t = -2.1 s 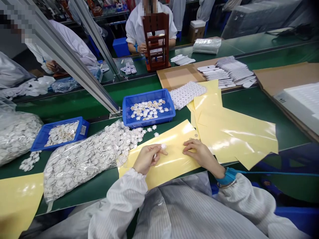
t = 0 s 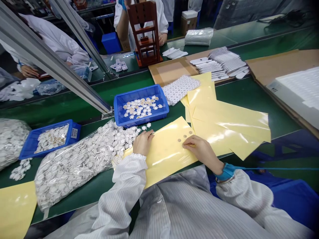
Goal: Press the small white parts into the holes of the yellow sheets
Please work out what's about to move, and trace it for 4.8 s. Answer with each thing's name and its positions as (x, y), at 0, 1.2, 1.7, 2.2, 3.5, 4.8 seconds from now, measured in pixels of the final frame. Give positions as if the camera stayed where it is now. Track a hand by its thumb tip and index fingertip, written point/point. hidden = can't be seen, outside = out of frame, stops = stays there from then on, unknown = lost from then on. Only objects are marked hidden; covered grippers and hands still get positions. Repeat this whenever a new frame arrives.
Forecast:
small white plastic part: hidden hidden hidden hidden (155, 128) (170, 140)
left hand: (153, 135)/(153, 131) (171, 145)/(173, 153) (169, 145)/(169, 149) (173, 135)/(170, 145) (155, 127)/(157, 134) (173, 140)/(170, 144)
right hand: (184, 145)/(184, 147) (171, 144)/(171, 144) (166, 142)/(169, 136) (164, 143)/(164, 142) (180, 139)/(181, 141) (169, 140)/(171, 137)

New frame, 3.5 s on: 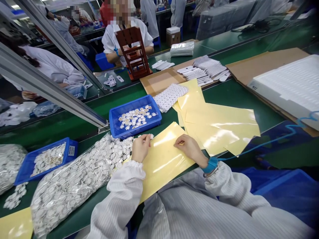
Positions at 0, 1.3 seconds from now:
small white plastic part: (151, 136) (165, 146)
left hand: (151, 135)/(153, 142) (168, 146)/(166, 150)
right hand: (176, 144)/(177, 145) (164, 146)/(167, 143)

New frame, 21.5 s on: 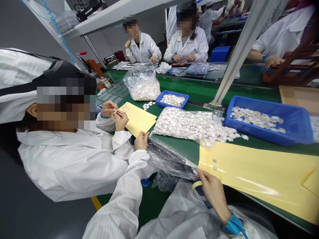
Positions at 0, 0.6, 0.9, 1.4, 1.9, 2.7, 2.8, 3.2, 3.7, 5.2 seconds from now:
empty clear plastic bag: (168, 163) (164, 158) (168, 160) (172, 163) (170, 162) (162, 153) stops
roll of yellowish masking tape: (200, 191) (193, 177) (205, 182) (203, 181) (210, 186) (208, 184) (208, 183) (224, 197) (244, 204) (275, 199)
left hand: (148, 133)/(146, 136) (145, 131)/(143, 133) (147, 131)/(145, 134) (147, 133)/(145, 135) (146, 128)/(147, 134) (186, 168)/(188, 166) (187, 170)/(190, 167) (189, 175)/(198, 171) (226, 197)/(242, 189) (207, 180)/(209, 181)
right hand: (198, 169)/(195, 178) (190, 162)/(193, 170) (198, 165)/(203, 175) (196, 168)/(201, 177) (197, 165)/(204, 178) (197, 164)/(202, 174) (197, 163)/(202, 173) (220, 169)/(213, 173) (260, 212)/(244, 197) (276, 220)/(272, 216)

